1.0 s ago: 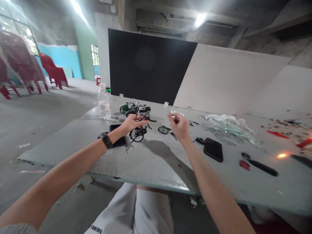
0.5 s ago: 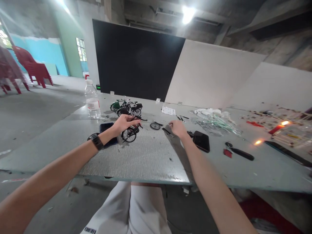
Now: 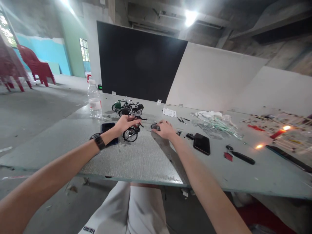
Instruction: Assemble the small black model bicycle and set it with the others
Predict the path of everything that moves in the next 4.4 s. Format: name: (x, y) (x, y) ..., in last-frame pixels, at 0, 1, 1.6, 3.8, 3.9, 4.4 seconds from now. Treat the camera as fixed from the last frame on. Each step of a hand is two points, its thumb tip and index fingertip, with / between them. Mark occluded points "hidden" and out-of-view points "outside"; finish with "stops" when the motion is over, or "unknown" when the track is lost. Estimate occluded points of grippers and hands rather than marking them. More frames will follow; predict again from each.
small black model bicycle: (132, 129) (132, 128) (134, 128) (142, 136) stops
small black spoked wheel: (155, 126) (149, 119) (147, 118) (153, 123) stops
left hand: (141, 120)/(138, 124) (140, 120)/(138, 123) (143, 119)/(141, 122) (151, 123)/(150, 128) (150, 123)/(149, 126) (150, 122)/(149, 125)
right hand: (152, 129)/(156, 126) (151, 119)/(151, 118) (148, 120)/(148, 118) (147, 118)/(148, 118) (155, 115)/(153, 115) (152, 123)/(151, 122)

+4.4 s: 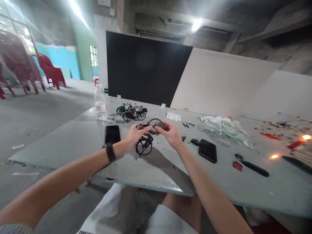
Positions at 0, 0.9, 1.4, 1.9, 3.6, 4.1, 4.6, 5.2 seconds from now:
small black spoked wheel: (156, 126) (157, 126) (155, 125) (155, 125) (152, 123) stops
right hand: (154, 127)/(154, 126) (157, 125)/(155, 123) (157, 126)/(154, 122) (157, 126)/(153, 122) (176, 133)/(175, 134) unknown

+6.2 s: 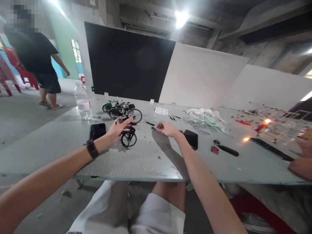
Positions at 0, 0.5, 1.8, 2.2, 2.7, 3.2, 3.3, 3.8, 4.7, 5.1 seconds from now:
small black model bicycle: (129, 131) (127, 129) (122, 119) (121, 119) (122, 120) (123, 121) (123, 121) (126, 126) stops
small black spoked wheel: (135, 116) (133, 114) (124, 104) (124, 104) (127, 105) (128, 109) (128, 109) (132, 112) (133, 114) (134, 114)
left hand: (133, 118)/(133, 119) (132, 116)/(132, 117) (124, 106)/(125, 107) (123, 106)/(124, 106) (125, 107)/(126, 108) (126, 109)/(125, 113) (127, 109)/(126, 114) (130, 114)/(130, 117) (132, 115)/(132, 118) (132, 115)/(133, 117)
right hand: (157, 131)/(157, 129) (173, 121)/(172, 119) (165, 124)/(161, 124) (158, 135)/(159, 133) (153, 124)/(153, 124) (147, 121)/(148, 122) (146, 121)/(148, 123) (158, 115)/(156, 115) (159, 124)/(157, 124) (159, 124)/(156, 125)

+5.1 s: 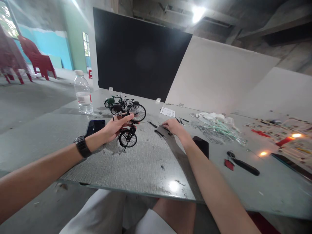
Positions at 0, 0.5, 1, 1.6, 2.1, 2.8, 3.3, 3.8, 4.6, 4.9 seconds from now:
small black model bicycle: (128, 129) (128, 128) (127, 128) (127, 126) (125, 126) (128, 126) (128, 125) (130, 120) (133, 124) (134, 124)
small black spoked wheel: (137, 113) (137, 113) (136, 111) (136, 110) (135, 110) (140, 114) (140, 114) (141, 114) (145, 122) (145, 121)
left hand: (135, 115)/(136, 117) (134, 114)/(136, 117) (134, 113)/(135, 114) (134, 112)/(135, 114) (134, 112)/(134, 114) (138, 118)/(137, 117) (138, 118)/(138, 118) (137, 120)/(139, 115) (137, 125)/(143, 118) (137, 125)/(143, 119)

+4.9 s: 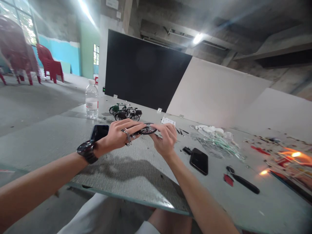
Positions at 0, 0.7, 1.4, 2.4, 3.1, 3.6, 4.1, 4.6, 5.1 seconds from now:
small black model bicycle: (137, 132) (138, 130) (141, 129) (142, 130) (141, 130) (143, 128) (141, 129) (136, 132) (138, 132)
small black spoked wheel: (148, 130) (145, 131) (154, 125) (154, 125) (154, 126) (155, 125) (149, 132) (143, 135) (142, 135)
left hand: (140, 133)/(146, 127) (140, 132)/(143, 126) (138, 135)/(132, 132) (112, 129)/(109, 125) (99, 134)/(109, 124) (131, 135)/(134, 134) (149, 124)/(151, 132) (142, 127)/(143, 133) (141, 130)/(142, 134)
right hand: (147, 130)/(149, 126) (144, 132)/(142, 128) (151, 127)/(152, 123) (151, 127)/(152, 123) (151, 127)/(152, 123) (151, 126)/(152, 123) (146, 131)/(146, 127) (142, 135)/(141, 132) (153, 129)/(151, 128)

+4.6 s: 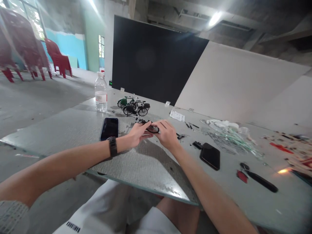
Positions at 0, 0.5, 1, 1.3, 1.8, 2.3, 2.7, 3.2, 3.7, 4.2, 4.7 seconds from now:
right hand: (152, 129)/(150, 126) (164, 123)/(161, 122) (174, 128)/(171, 129) (181, 129)/(179, 129) (178, 138)/(182, 141) (179, 141)/(183, 145) (171, 128)/(169, 127) (156, 124)/(155, 123) (156, 124)/(156, 124) (157, 127)/(153, 126) (157, 125)/(153, 125)

